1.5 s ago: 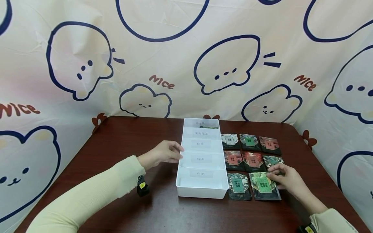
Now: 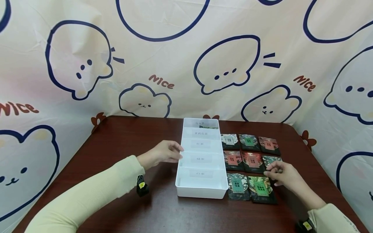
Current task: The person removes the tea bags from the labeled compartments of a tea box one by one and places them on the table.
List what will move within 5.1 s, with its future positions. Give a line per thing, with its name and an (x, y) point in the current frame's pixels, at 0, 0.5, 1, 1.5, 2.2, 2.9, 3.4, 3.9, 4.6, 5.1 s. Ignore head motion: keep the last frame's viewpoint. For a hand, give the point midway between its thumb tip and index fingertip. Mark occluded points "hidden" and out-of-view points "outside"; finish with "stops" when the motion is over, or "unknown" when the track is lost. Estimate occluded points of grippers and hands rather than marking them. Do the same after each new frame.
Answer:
green tea bag packet: (208, 127) (208, 127) (208, 127) (208, 127) (209, 127) (209, 126) (214, 115) (224, 111) (244, 136) (269, 157)
right hand: (261, 171) (263, 123) (232, 108) (215, 119) (211, 129) (211, 128) (218, 111) (231, 104) (252, 127) (277, 148)

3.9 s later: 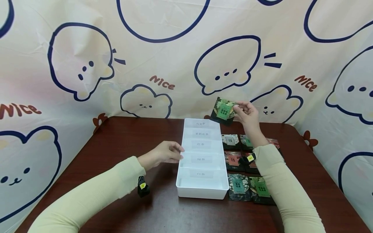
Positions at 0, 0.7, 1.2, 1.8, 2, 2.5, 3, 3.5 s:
green tea bag packet: (224, 111) (244, 137) (270, 157) (292, 183) (294, 190) (292, 193) stops
right hand: (231, 105) (252, 128) (278, 149) (296, 172) (295, 177) (291, 181) (289, 183) (288, 184)

